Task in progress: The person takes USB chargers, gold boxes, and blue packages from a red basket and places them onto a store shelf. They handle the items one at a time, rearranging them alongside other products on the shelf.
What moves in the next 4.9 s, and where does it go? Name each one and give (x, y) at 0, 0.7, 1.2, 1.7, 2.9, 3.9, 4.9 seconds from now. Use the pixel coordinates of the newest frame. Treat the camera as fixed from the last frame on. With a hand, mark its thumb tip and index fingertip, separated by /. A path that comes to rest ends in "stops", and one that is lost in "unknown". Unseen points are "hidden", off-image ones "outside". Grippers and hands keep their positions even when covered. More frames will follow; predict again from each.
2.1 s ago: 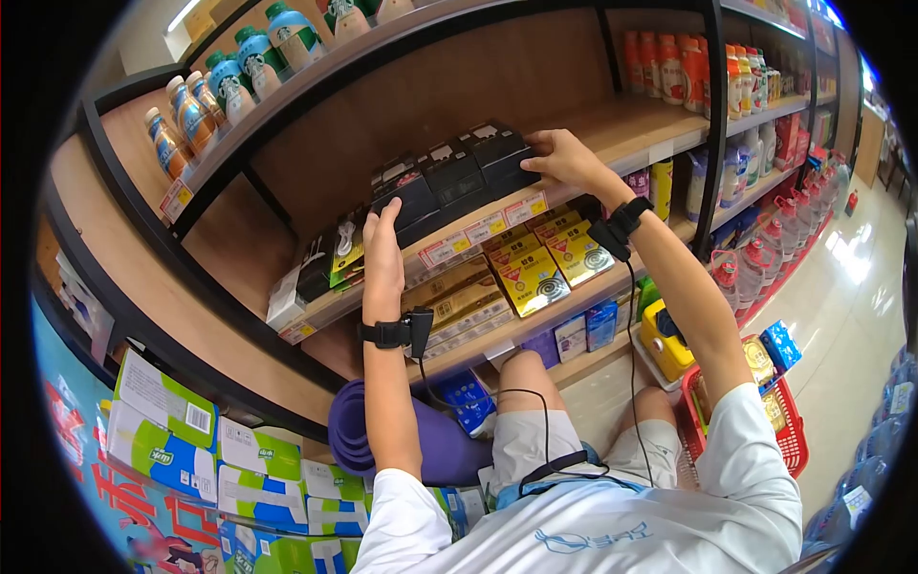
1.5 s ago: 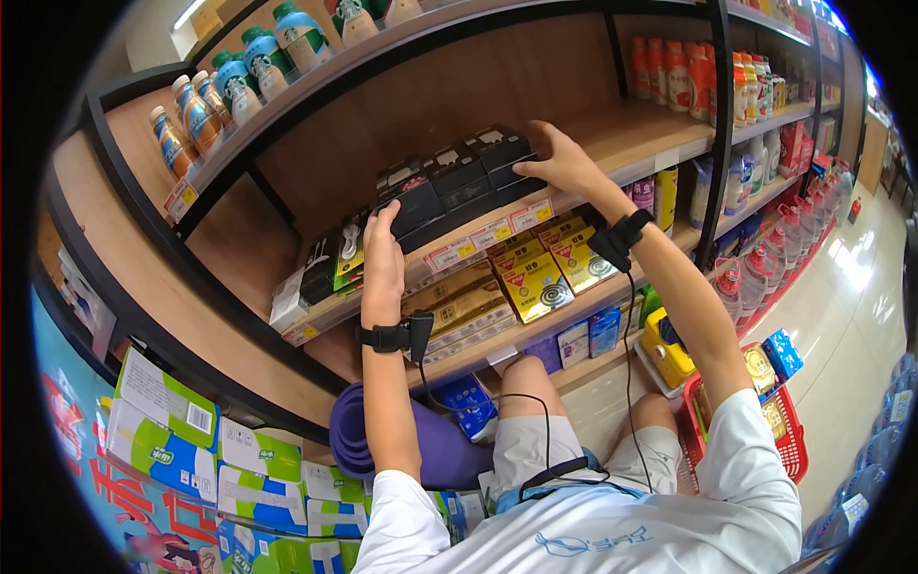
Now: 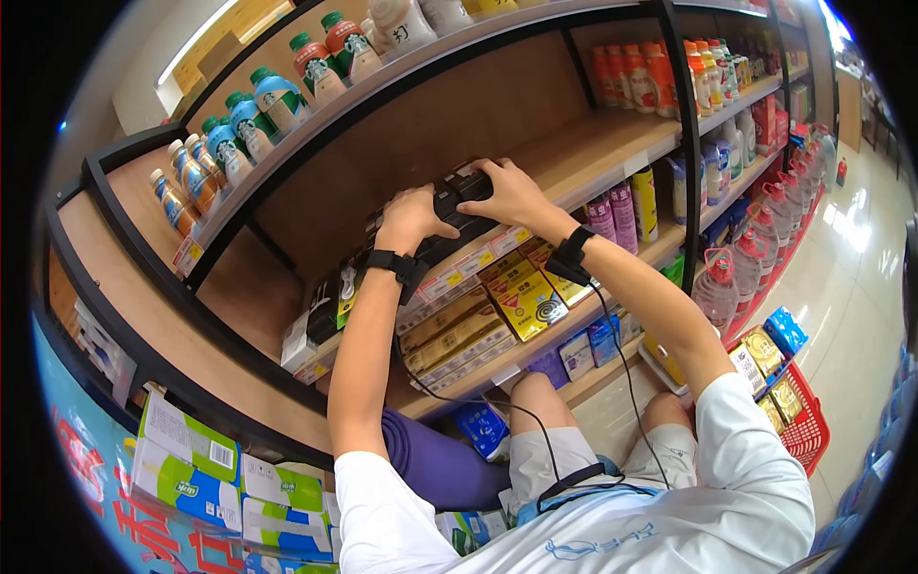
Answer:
black USB charger box: (472, 187) (487, 156) (485, 155) (485, 156) (535, 162) (548, 166) (548, 166)
black USB charger boxes: (439, 205) (442, 193) (410, 159) (445, 172) hidden (385, 149) (435, 147)
left hand: (451, 239)/(432, 197) (446, 218)/(430, 182) (425, 173)/(392, 142) (456, 194)/(431, 142) unknown
right hand: (469, 206)/(475, 166) (495, 156)/(501, 153) (487, 154)/(497, 153) (479, 153)/(493, 153) (527, 178)/(537, 149) (490, 198)/(495, 179) (477, 148)/(478, 154)

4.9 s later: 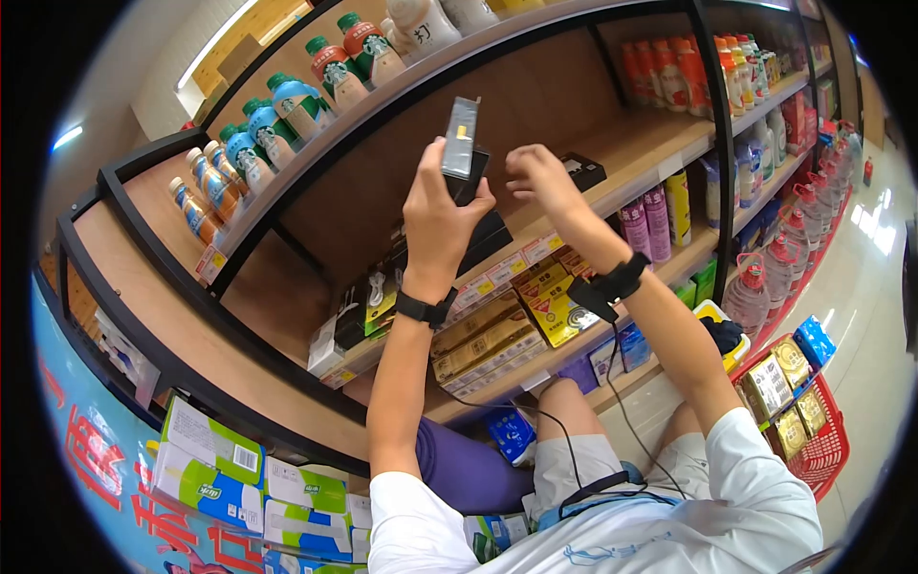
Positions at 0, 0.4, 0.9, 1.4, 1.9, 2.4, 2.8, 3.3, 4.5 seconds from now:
black USB charger box: (581, 171) (572, 174) (563, 178) (544, 159) (516, 196) (512, 196) (511, 197) (511, 196) (515, 203)
black USB charger boxes: (463, 154) (549, 180) (546, 202) (523, 217) (523, 217) (523, 217) (523, 217) (523, 217) hidden
left hand: (483, 180)/(442, 139) (553, 209)/(547, 151) (542, 223)/(541, 179) (492, 220)/(448, 182) (431, 248)/(397, 232) (403, 230)/(398, 230) (397, 235)/(406, 231) stops
right hand: (508, 154)/(509, 158) (550, 140)/(536, 164) (573, 193)/(570, 166) (546, 166)/(553, 153) (535, 220)/(507, 177) (509, 201)/(512, 167) (495, 186)/(503, 169) (506, 182)/(509, 164) (497, 169)/(508, 158)

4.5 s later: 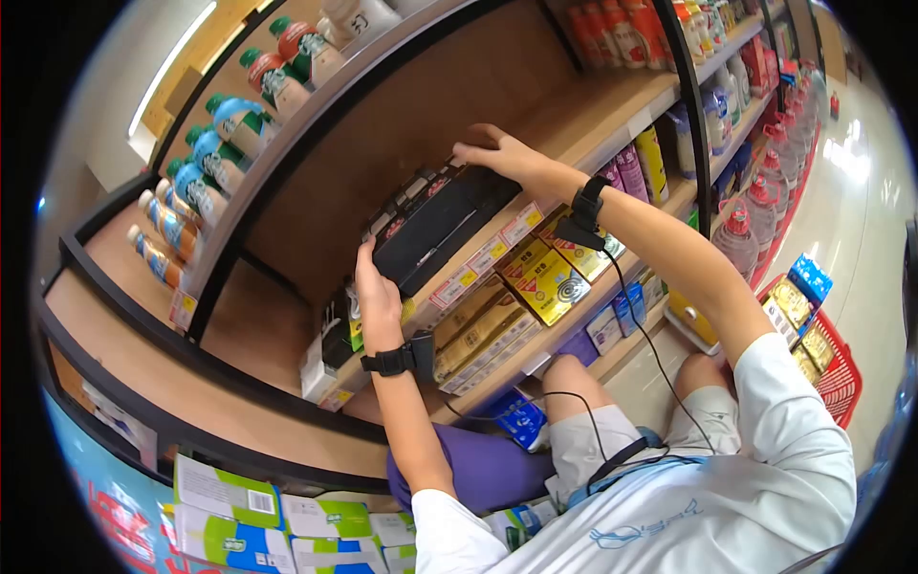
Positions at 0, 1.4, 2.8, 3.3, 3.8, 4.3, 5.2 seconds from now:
left hand: (368, 236)/(377, 230) (327, 258)/(331, 244) (775, 292)/(772, 293) (771, 293)/(770, 308) (772, 292)/(771, 309) (766, 297)/(768, 314) (773, 300)/(772, 317)
right hand: (460, 151)/(470, 139) (526, 112)/(519, 114) (795, 324)/(806, 327) (797, 320)/(806, 321) (795, 323)/(803, 325) (795, 323)/(804, 323) (793, 326)/(805, 333)

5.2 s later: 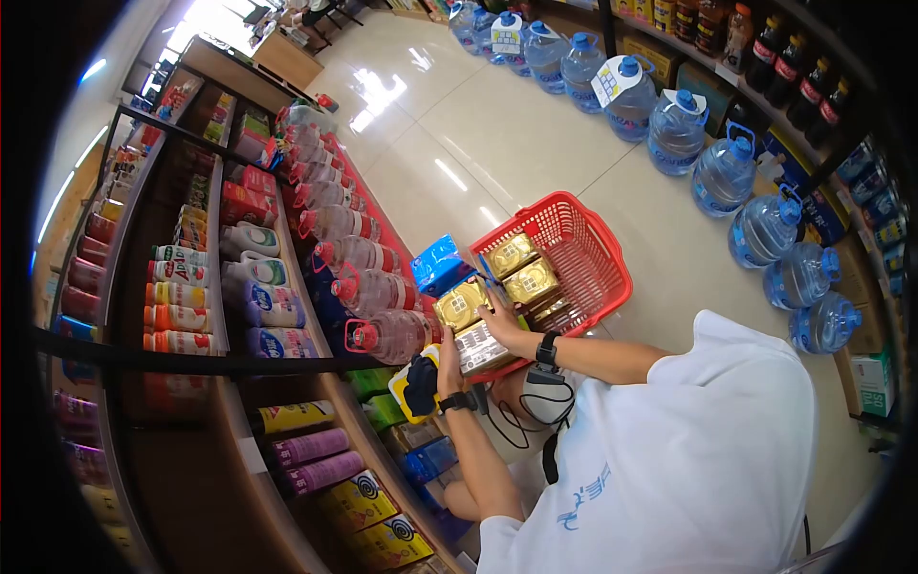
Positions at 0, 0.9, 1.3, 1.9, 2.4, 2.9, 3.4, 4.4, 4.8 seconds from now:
gold tissue pack: (462, 303) (319, 381) (169, 485) (192, 510) (184, 474) (186, 454) (215, 490) (251, 526) (248, 535)
gold tissue pack: (480, 346) (397, 430) (237, 496) (247, 514) (260, 508) (251, 517) (260, 520) (236, 528) (236, 528)
left hand: (445, 326)/(463, 324) (314, 442)/(280, 421) (188, 523)/(190, 501) (207, 538)/(215, 534) (222, 540)/(227, 538) (246, 533)/(236, 545) (267, 543)/(251, 555) (268, 533)/(249, 553) (269, 541)/(243, 549)
right hand: (476, 308)/(488, 284) (369, 379)/(354, 344) (182, 470)/(166, 443) (206, 505)/(186, 480) (187, 459)/(186, 431) (171, 431)/(176, 429) (185, 463)/(196, 463) (235, 515)/(236, 497) (211, 498)/(199, 506)

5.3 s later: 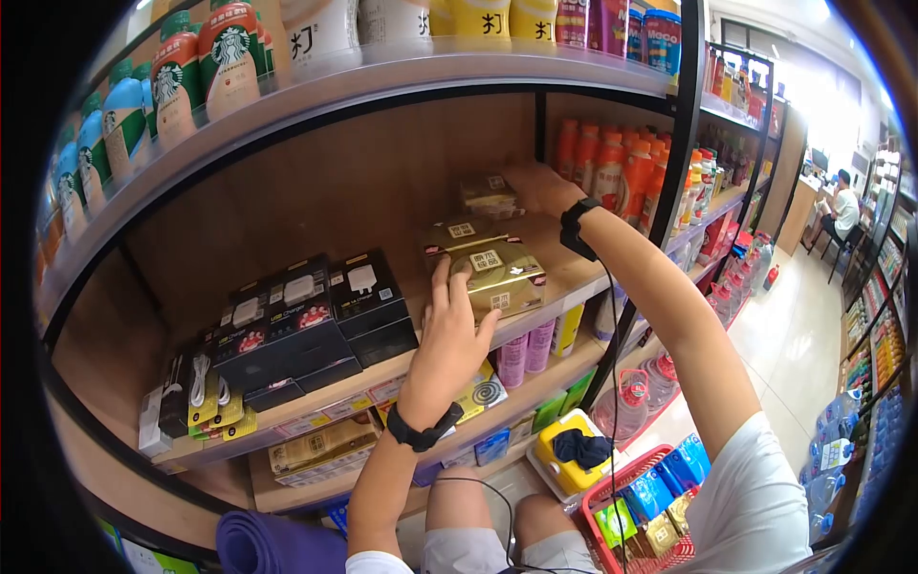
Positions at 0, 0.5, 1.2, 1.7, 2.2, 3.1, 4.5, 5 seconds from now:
black USB charger box: (367, 291) (367, 291) (367, 291) (367, 291) (367, 291) (367, 291) (362, 308) (354, 322)
gold tissue pack: (495, 278) (497, 276) (493, 281) (489, 281) (492, 280) (470, 277) (448, 287) (448, 287)
gold tissue pack: (465, 234) (465, 234) (498, 231) (560, 248) (525, 225) (420, 238) stops
gold tissue pack: (488, 194) (502, 205) (402, 214) stops
left hand: (494, 313)/(467, 271) (495, 313)/(467, 271) (496, 307)/(459, 276) (486, 304)/(457, 273) (479, 305)/(464, 268) (467, 302)/(465, 272) (269, 401)/(199, 364) (249, 411)/(201, 375)
right hand: (518, 204)/(499, 171) (499, 206)/(481, 172) (513, 249)/(480, 215) (532, 223)/(552, 215) (509, 207)/(517, 192) (505, 286)/(477, 238) (406, 362)/(386, 299) (400, 355)/(365, 301)

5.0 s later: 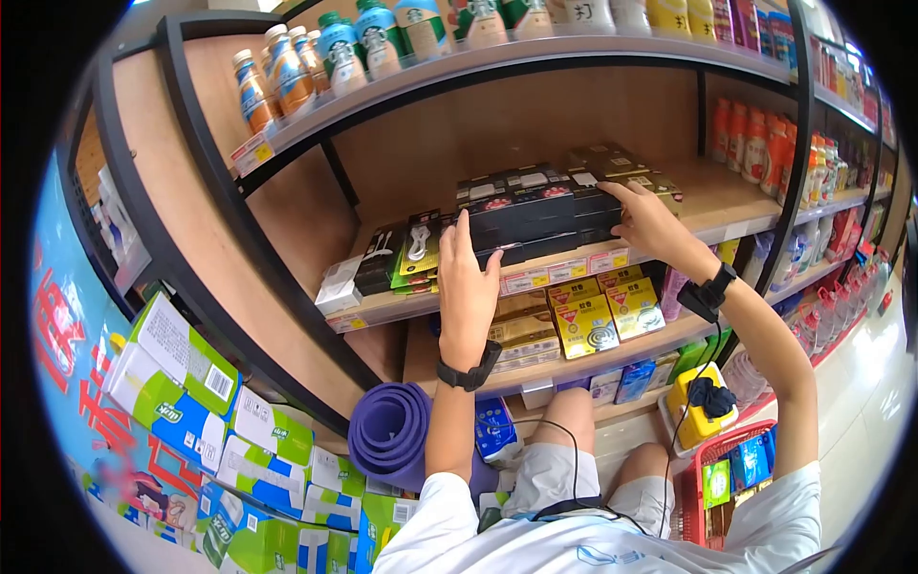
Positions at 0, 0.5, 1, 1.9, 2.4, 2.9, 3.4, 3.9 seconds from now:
green USB cable package: (417, 244) (417, 244) (413, 248) (404, 237) (399, 236) (413, 210) (422, 217) (430, 211)
left hand: (494, 250)/(461, 212) (380, 291)/(363, 286) (414, 286)/(388, 281) (401, 250)/(399, 250) (381, 254)/(376, 249) (386, 232)/(384, 230) (414, 233)/(404, 221) (420, 231)/(413, 228)
right hand: (620, 230)/(603, 184) (609, 230)/(595, 182) (471, 294)/(464, 276) (461, 287)/(460, 266) (452, 258)/(441, 242) (467, 270)/(466, 263) (603, 189)/(608, 178) (583, 184)/(592, 173)

